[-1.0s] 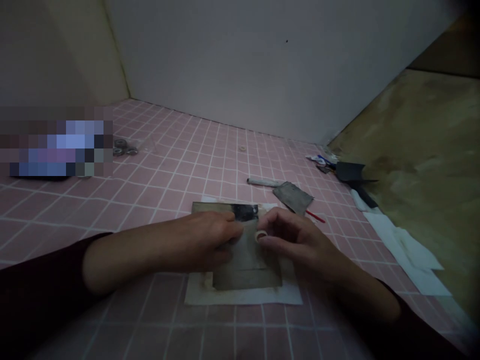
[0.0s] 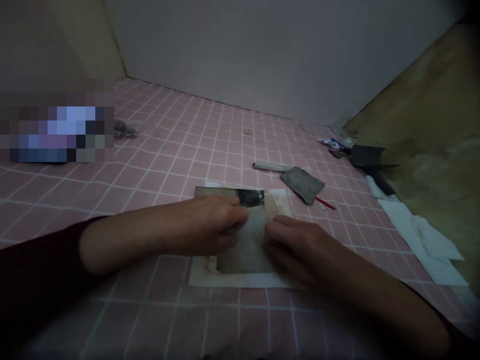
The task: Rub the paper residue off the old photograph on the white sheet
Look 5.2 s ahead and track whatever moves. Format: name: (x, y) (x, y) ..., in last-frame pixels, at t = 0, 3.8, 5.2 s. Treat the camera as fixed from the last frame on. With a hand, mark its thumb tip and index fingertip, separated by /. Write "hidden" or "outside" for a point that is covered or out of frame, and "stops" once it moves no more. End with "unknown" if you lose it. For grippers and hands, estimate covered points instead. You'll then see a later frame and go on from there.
right hand: (264, 246)/(271, 257) (261, 240)/(266, 250) (263, 236)/(266, 246)

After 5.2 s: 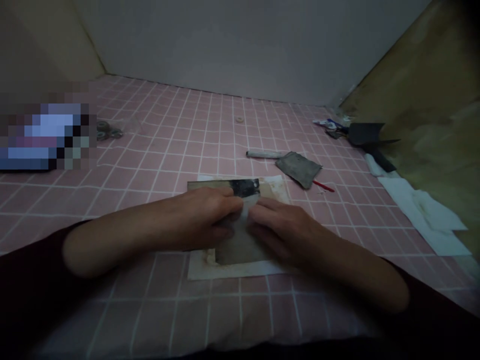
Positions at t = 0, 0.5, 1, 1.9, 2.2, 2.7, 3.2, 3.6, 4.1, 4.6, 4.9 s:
right hand: (262, 226)/(265, 236) (264, 220)/(270, 231) (261, 221)/(259, 230) (263, 218)/(266, 226) (262, 216)/(268, 224) (262, 214)/(265, 222) (260, 216)/(257, 223) (260, 215)/(264, 222) (264, 211)/(266, 219) (262, 211)/(263, 220) (264, 209)/(265, 216)

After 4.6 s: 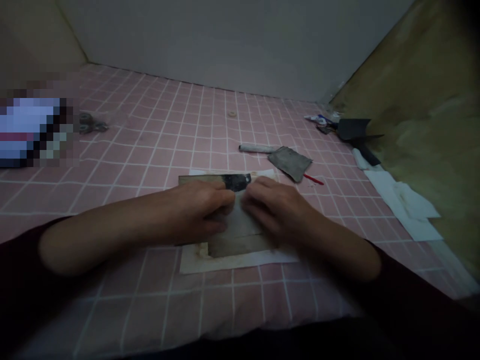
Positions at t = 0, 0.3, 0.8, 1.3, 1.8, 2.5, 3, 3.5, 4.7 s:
left hand: (215, 221)/(217, 218) (215, 221)/(216, 219) (215, 220)/(215, 219) (215, 220)/(217, 218) (224, 240)/(218, 226) (228, 237)/(224, 243) (230, 229)/(227, 228) (227, 231)/(228, 228) (228, 231)/(231, 218)
right hand: (254, 204)/(255, 212) (255, 202)/(257, 208) (251, 205)/(248, 215) (265, 195)/(265, 194) (263, 194)/(259, 195) (263, 193)/(262, 196) (265, 196)/(260, 193) (267, 200)/(264, 193) (249, 209)/(251, 217)

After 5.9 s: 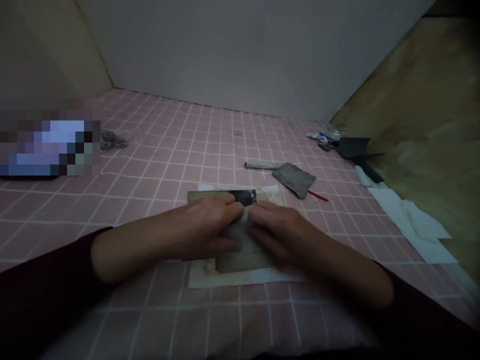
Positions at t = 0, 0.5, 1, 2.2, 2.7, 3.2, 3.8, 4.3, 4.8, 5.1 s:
left hand: (231, 241)/(230, 231) (232, 243)/(229, 232) (231, 237)/(227, 230) stops
right hand: (258, 227)/(264, 235) (261, 219)/(264, 227) (259, 218)/(259, 226) (265, 215)/(269, 221) (260, 215)/(261, 223) (259, 213)/(262, 220) (259, 213)/(257, 220) (262, 214)/(263, 221) (263, 214)/(260, 216) (265, 214)/(265, 220)

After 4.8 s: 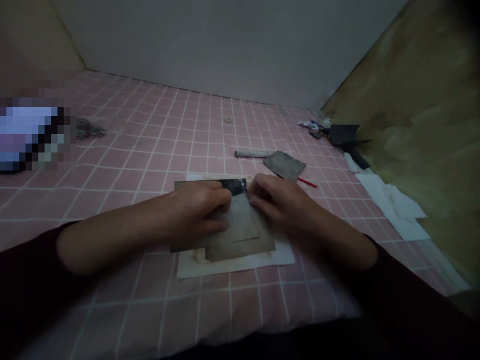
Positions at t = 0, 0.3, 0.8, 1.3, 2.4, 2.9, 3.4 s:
right hand: (251, 200)/(248, 202) (253, 200)/(253, 206) (248, 204)/(248, 210) (247, 220)/(254, 230) (251, 224)/(259, 231) (247, 226)/(255, 236) (252, 225)/(257, 234)

